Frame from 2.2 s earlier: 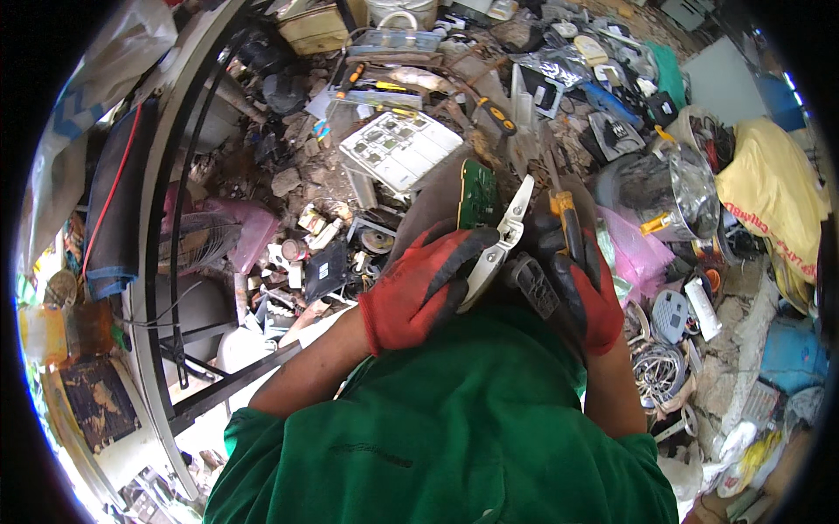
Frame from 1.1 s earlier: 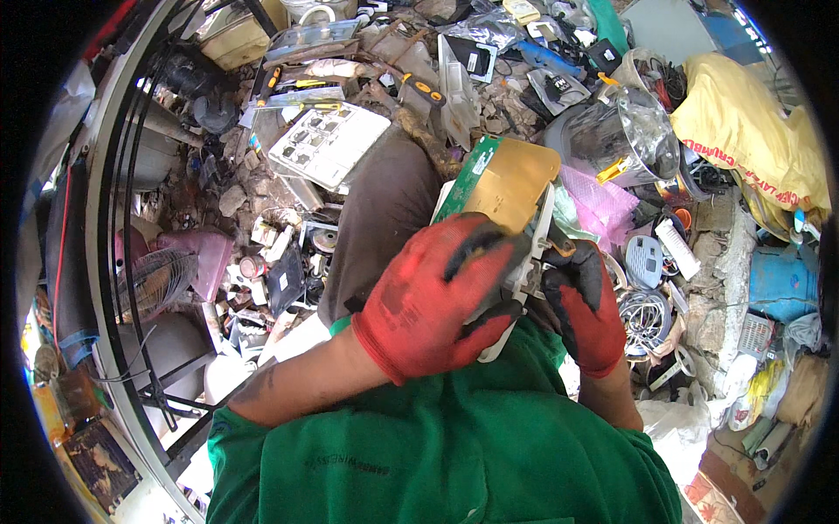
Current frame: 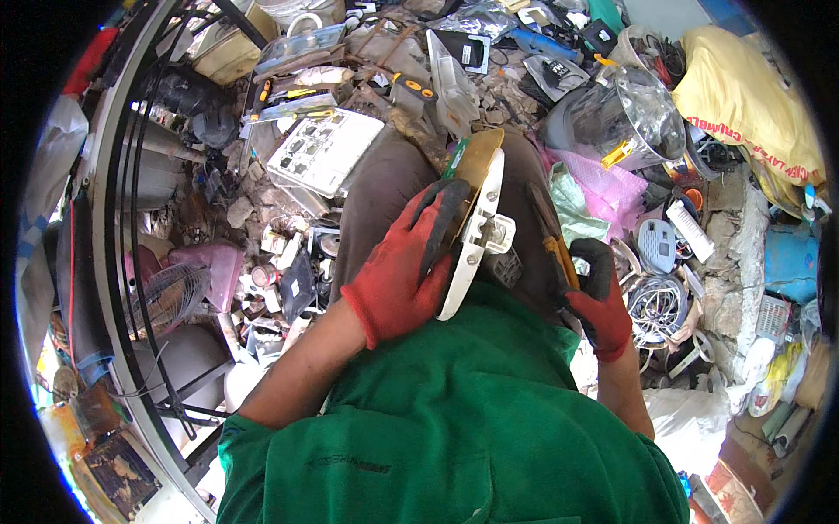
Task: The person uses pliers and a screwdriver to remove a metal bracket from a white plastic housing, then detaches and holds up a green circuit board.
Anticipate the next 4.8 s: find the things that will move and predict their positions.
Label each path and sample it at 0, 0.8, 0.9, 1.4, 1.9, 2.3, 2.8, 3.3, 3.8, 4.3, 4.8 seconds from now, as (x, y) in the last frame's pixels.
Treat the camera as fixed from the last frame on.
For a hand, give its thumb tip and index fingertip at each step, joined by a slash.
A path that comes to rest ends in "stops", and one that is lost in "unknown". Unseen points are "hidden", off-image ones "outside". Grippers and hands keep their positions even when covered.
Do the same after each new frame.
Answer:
yellow-handled pliers: (552, 240) (578, 236) (553, 233) (574, 228) (576, 228) (544, 286) (569, 274) (552, 295) (526, 300) (520, 305) (559, 305)
left hand: (439, 256)/(451, 196) (423, 262)/(443, 218) (431, 264)/(445, 218) (445, 266)/(450, 219) (442, 259)/(452, 222) (438, 274)/(446, 227) (446, 274)/(455, 231) (449, 269)/(458, 238) (457, 271)/(465, 250) (453, 267)/(461, 250) (455, 263)/(461, 249)
right hand: (570, 298)/(580, 246) (575, 278)/(602, 212) (569, 282)/(586, 213) (572, 283)/(593, 217) (573, 272)/(580, 216) (557, 320)/(572, 261) (561, 321)/(580, 264) (555, 322)/(576, 269) (540, 339)/(558, 285) (524, 357)/(534, 298) (538, 349)/(561, 287)

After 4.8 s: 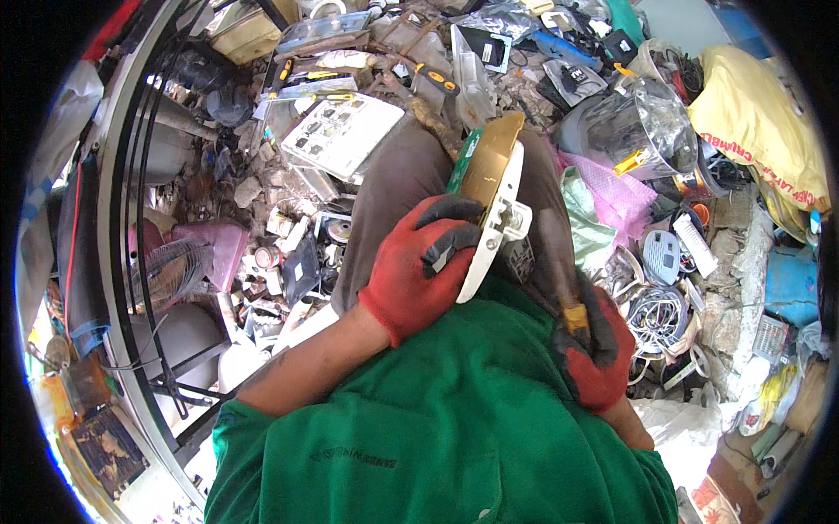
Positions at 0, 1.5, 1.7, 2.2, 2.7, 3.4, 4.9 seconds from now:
yellow-handled pliers: (570, 304) (555, 260) (571, 245) (553, 238) (545, 234) (547, 269) (553, 250)
white plastic housing with bracket: (496, 225) (494, 229) (494, 219) (483, 212) (435, 179) (346, 158) (326, 176)
left hand: (473, 253)/(479, 239) (465, 266)/(471, 232) (467, 253)/(470, 219) (454, 249)/(461, 218) (427, 169)/(426, 138) (326, 141)/(328, 124) (307, 155)/(308, 144)
right hand: (546, 346)/(573, 286) (549, 307)/(572, 245) (561, 280)/(587, 227) (543, 282)/(575, 237) (544, 276)/(568, 232) (540, 224)/(546, 183) (502, 208)/(493, 188)

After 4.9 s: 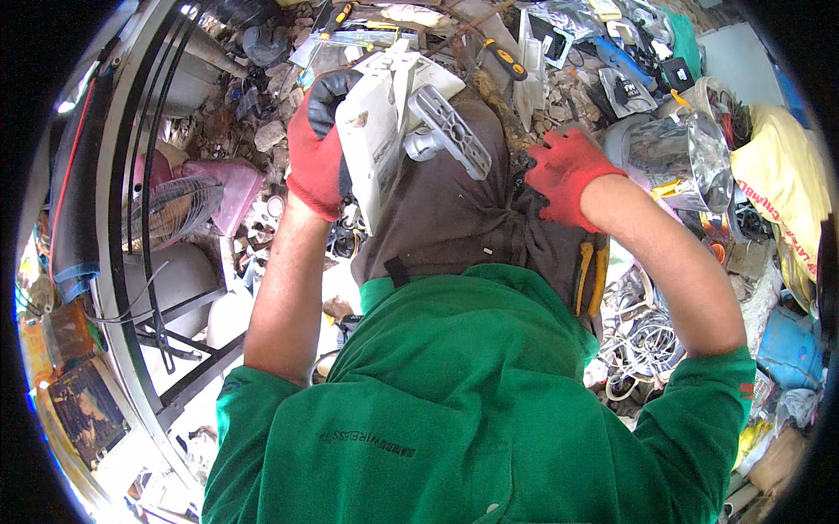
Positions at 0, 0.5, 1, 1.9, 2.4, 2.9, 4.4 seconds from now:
white plastic housing with bracket: (380, 131) (377, 130) (382, 131) (377, 131) (418, 134) (414, 127) (493, 204)
left hand: (363, 103)/(366, 91) (358, 103)/(363, 91) (363, 101)/(367, 90) (359, 103)/(359, 88) (398, 103)/(384, 79) (404, 100)/(375, 75) (523, 178)/(526, 123)
right hand: (550, 205)/(544, 183) (555, 200)/(538, 169) (556, 196)/(548, 173) (491, 187)/(499, 171) (501, 190)/(514, 155) (510, 191)/(522, 180) (73, 356)/(52, 327)

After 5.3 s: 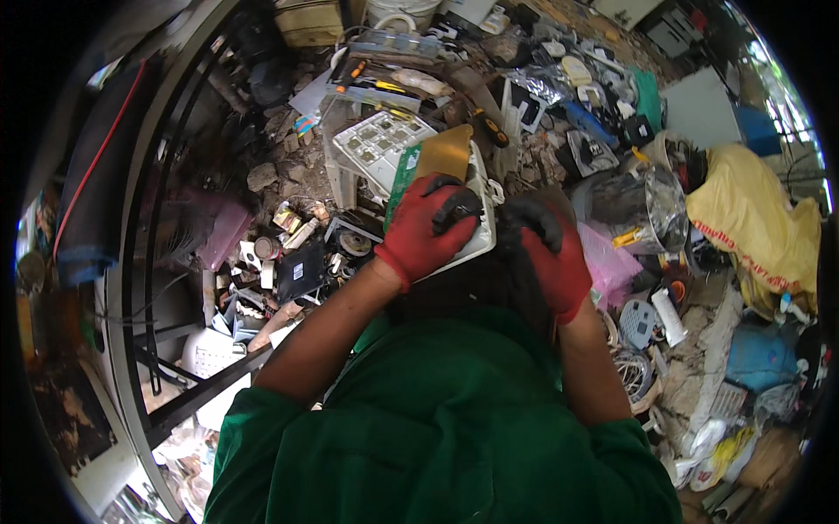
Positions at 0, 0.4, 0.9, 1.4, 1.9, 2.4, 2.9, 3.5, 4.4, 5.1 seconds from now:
white plastic housing with bracket: (477, 216) (486, 209) (484, 207) (484, 200) (484, 210) (473, 209) (459, 206) (452, 258) stops
green and gold circuit board: (433, 164) (439, 159) (440, 158) (441, 157) (445, 155) (439, 166) (415, 168) (409, 149) (463, 149) (467, 141)
left hand: (469, 224)/(466, 199) (466, 228)/(472, 208) (462, 229)/(465, 199) (467, 227)/(472, 197) (463, 222)/(469, 198) (440, 209)/(441, 196) (376, 161)/(383, 153) (331, 129)/(342, 117) (339, 136)/(332, 67) (398, 189)/(392, 122)
right hand: (523, 231)/(517, 200) (478, 268)/(499, 211) (473, 268)/(497, 216) (477, 255)/(496, 223) (480, 253)/(496, 226) (485, 247)/(500, 216) (485, 254)/(506, 208) (527, 184)/(554, 138) (550, 173)/(535, 150) (555, 165)/(537, 145)

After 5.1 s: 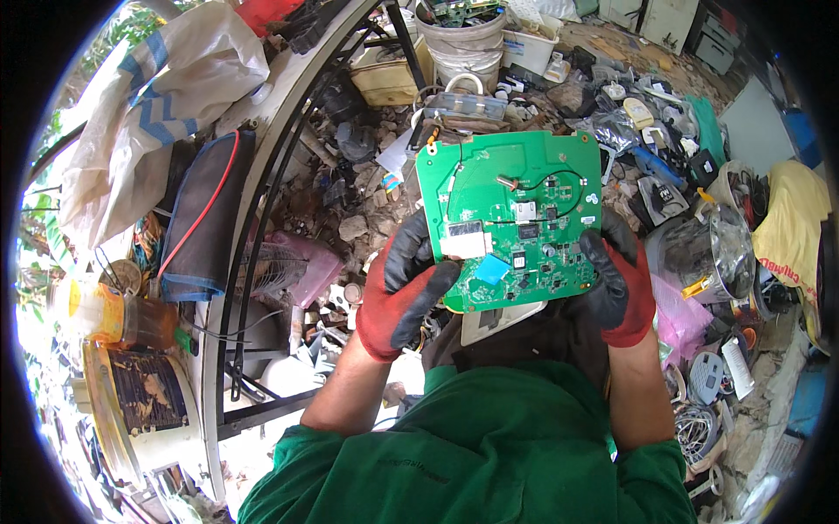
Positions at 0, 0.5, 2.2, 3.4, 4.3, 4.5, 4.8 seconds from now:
left hand: (452, 266)/(447, 207) (451, 261)/(450, 215) (441, 259)/(442, 216) (449, 261)/(455, 217) (454, 268)/(447, 225) stops
right hand: (593, 235)/(580, 215) (594, 239)/(582, 221) (585, 251)/(574, 226) (592, 247)/(580, 224) (579, 266)/(585, 208) (570, 269)/(584, 207) (580, 274)/(588, 224)

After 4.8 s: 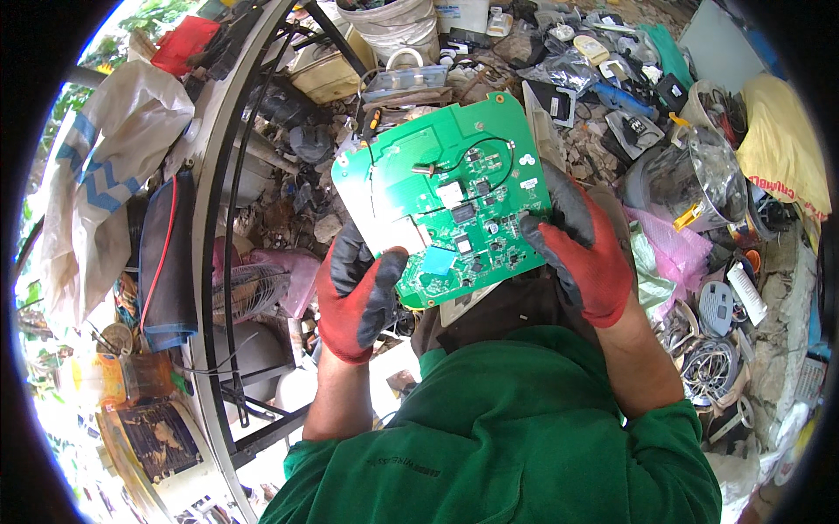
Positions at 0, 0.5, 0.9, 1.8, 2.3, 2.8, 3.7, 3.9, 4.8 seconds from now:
green and gold circuit board: (446, 200) (444, 204) (415, 180) (444, 181) (452, 169) (450, 168) (461, 162) stops
left hand: (397, 254)/(383, 211) (382, 255)/(373, 208) (357, 236)/(352, 194) (429, 261)/(443, 257) (426, 264)/(423, 262) (413, 270)/(429, 260) (414, 253)/(332, 218) (425, 271)/(338, 204) (452, 274)/(333, 198)
right hand: (541, 231)/(539, 173) (545, 231)/(544, 188) (568, 192)/(533, 170) (546, 214)/(532, 164) (550, 220)/(545, 174) (554, 226)/(545, 175) (558, 211)/(551, 163) (560, 209)/(554, 160) (553, 207)/(543, 163)

